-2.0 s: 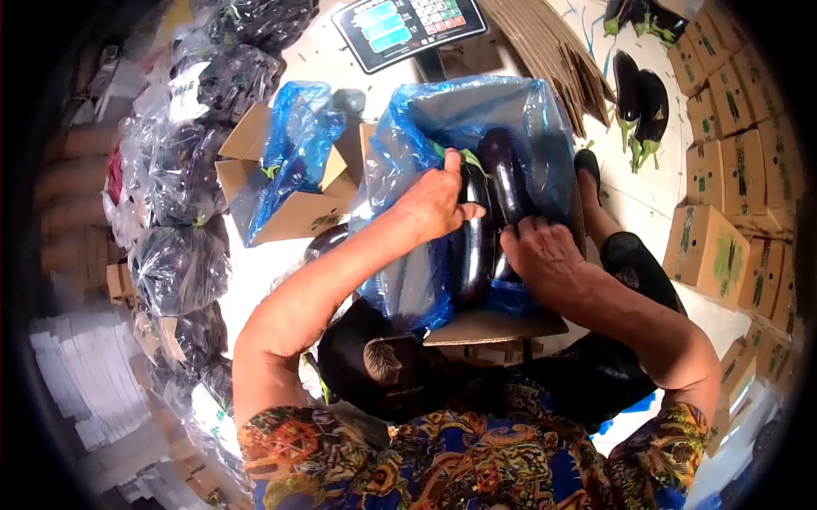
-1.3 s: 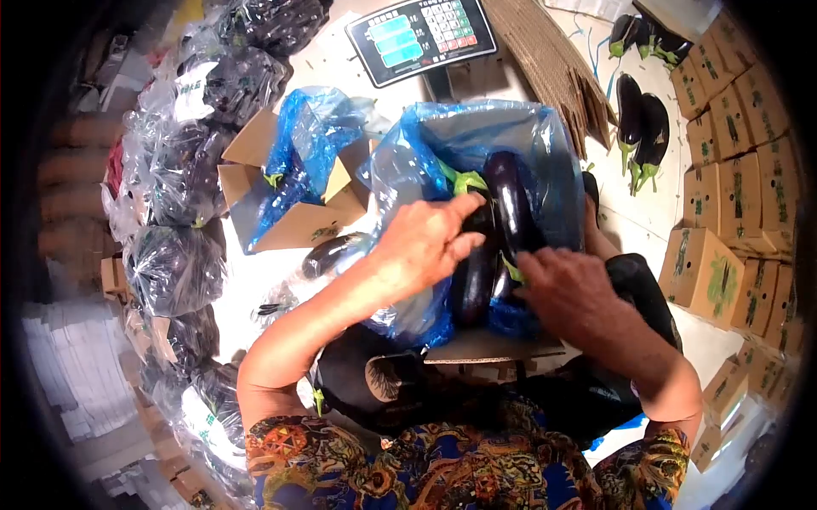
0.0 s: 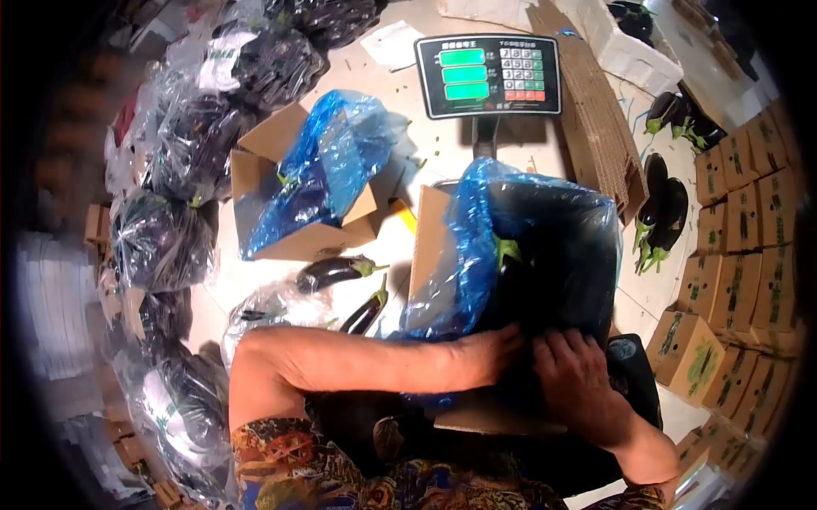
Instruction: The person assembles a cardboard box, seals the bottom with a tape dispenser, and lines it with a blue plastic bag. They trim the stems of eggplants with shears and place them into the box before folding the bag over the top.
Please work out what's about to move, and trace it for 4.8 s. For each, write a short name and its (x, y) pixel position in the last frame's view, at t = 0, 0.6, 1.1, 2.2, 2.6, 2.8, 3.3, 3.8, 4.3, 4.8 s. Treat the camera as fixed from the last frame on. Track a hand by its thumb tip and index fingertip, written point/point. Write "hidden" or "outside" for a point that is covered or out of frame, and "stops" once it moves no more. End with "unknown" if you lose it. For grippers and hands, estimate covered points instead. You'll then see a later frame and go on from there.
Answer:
blue plastic liner bag: (511, 261) (511, 261) (511, 261) (511, 261) (521, 279) (410, 308) (454, 324) (498, 285) stops
long dark eggplant: (508, 291) (408, 279) (278, 269) (377, 347) (386, 358) stops
curved scarred eggplant: hidden hidden hidden hidden (354, 424) (355, 423) (330, 445) (289, 393) (553, 302) (537, 336)
left hand: (483, 369)/(498, 354) (509, 369)/(520, 239) (286, 267)/(252, 224) (368, 365)/(347, 352) (344, 463)/(341, 460) (331, 431)/(326, 434) (300, 464)/(289, 437) (214, 399)/(225, 314) (440, 339)/(401, 269) (546, 412)/(558, 319)
right hand: (546, 366)/(543, 340) (545, 358)/(538, 331) (562, 356)/(566, 332) (517, 356)/(506, 338) (533, 235)/(507, 197) (396, 302)/(377, 282) (393, 288)/(405, 265) (519, 397)/(513, 351) (638, 333)/(576, 333) (646, 307)/(577, 354)

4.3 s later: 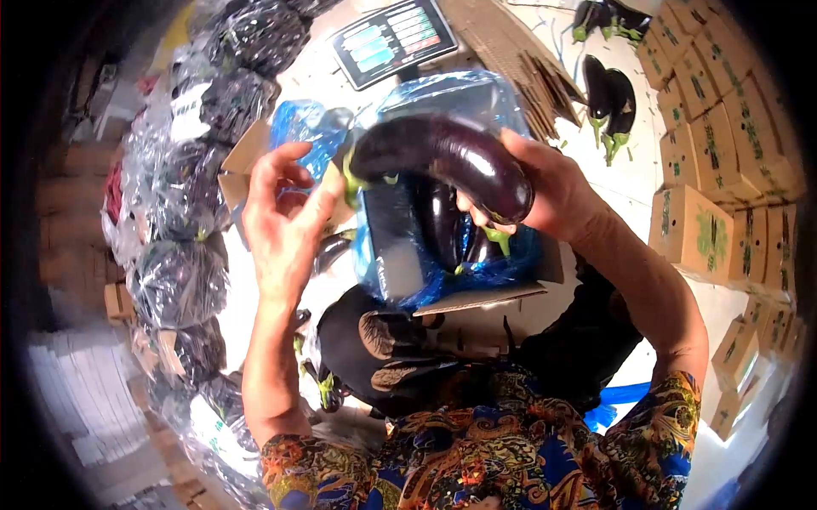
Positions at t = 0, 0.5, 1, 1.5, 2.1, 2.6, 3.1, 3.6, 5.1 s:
curved scarred eggplant: (440, 150) (441, 189) (452, 211) (289, 184) (281, 169) stops
short dark eggplant: (425, 385) (425, 385) (425, 385) (425, 385) (425, 385) (425, 385) (432, 374) (350, 388) hidden
left hand: (341, 184)/(307, 151) (462, 231)/(452, 162) (446, 235)/(443, 163) (260, 186)/(283, 179) (266, 267)/(268, 256) (378, 384)/(364, 375) (440, 389)/(415, 371) (397, 393)/(375, 387) (361, 317)/(341, 301)
right hand: (505, 130)/(457, 156) (530, 124)/(486, 186) (531, 139)/(471, 173) (486, 224)/(474, 220) (480, 254)/(467, 240) (476, 248)/(475, 239) (484, 261)/(490, 249) (482, 246)/(487, 237) (523, 230)/(521, 210)

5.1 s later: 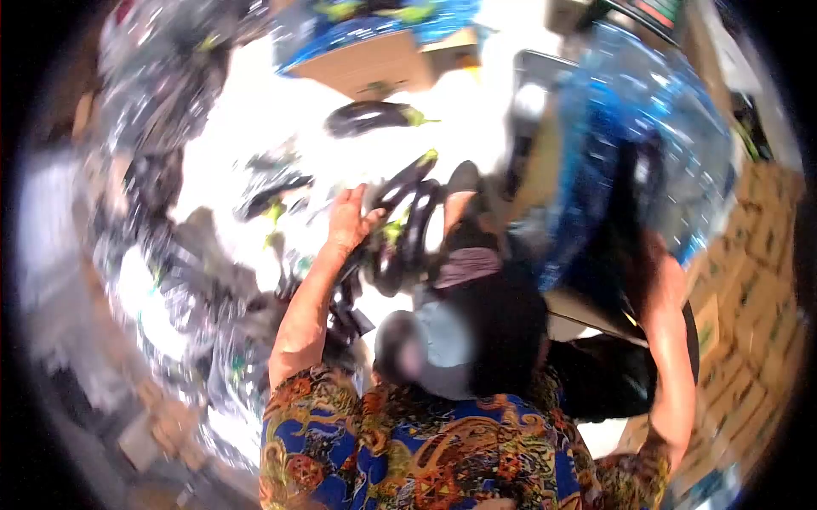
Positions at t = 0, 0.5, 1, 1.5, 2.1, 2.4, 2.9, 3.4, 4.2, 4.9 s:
blue plastic liner bag: (632, 166) (632, 166) (632, 166) (632, 166) (625, 186) (612, 189) (636, 203) (623, 207) (582, 163) (641, 218)
straight reddish-purple eggplant: (400, 185) (397, 152) (657, 238) (617, 185) (610, 195) (615, 196) (615, 196) (615, 196) (615, 196) hidden
left hand: (381, 216)/(364, 185) (357, 166)/(394, 150) (680, 227)/(656, 208) (639, 204)/(614, 141) (624, 207)/(601, 144) (541, 261)/(555, 251) (541, 273)/(543, 269) (659, 154)/(678, 112) outside (730, 217)/(743, 231)
right hand: (634, 252)/(644, 233) (642, 252)/(651, 236) (673, 319)/(649, 245) (606, 269)/(615, 255) (617, 315)/(620, 314) (633, 335)/(633, 332) (657, 344)/(657, 335) (683, 219)/(694, 203) (642, 182)/(656, 165) (665, 176)/(665, 153)

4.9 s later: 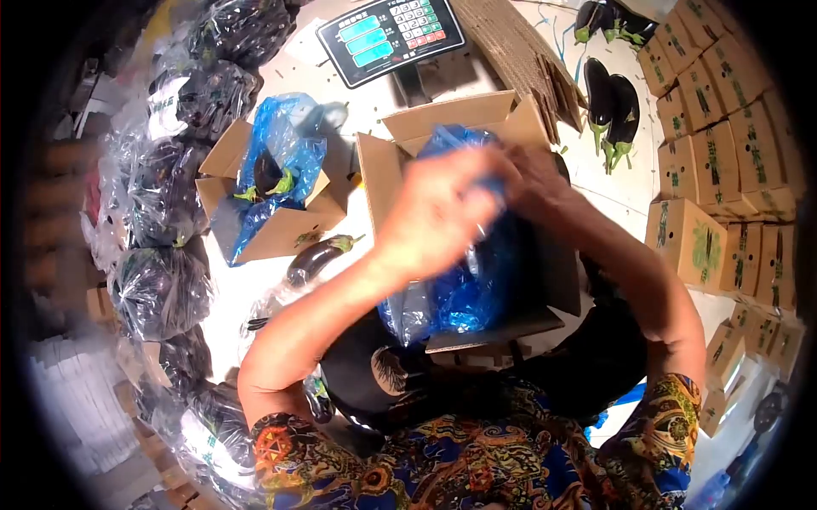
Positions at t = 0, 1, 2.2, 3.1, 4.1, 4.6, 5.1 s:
blue plastic liner bag: (457, 242) (484, 258) (474, 224) (468, 231) (479, 230) stops
left hand: (483, 190)/(516, 182) (510, 220)/(515, 215) (489, 276)/(502, 228) (496, 146)/(506, 133) (445, 121)/(457, 89) (481, 207)/(476, 172) (463, 267)/(497, 185)
right hand: (488, 181)/(478, 161) (528, 302)/(530, 301) (537, 229)/(534, 221) (507, 201)/(493, 181) (519, 348)/(508, 327) (495, 285)/(496, 266) (540, 231)/(539, 206)

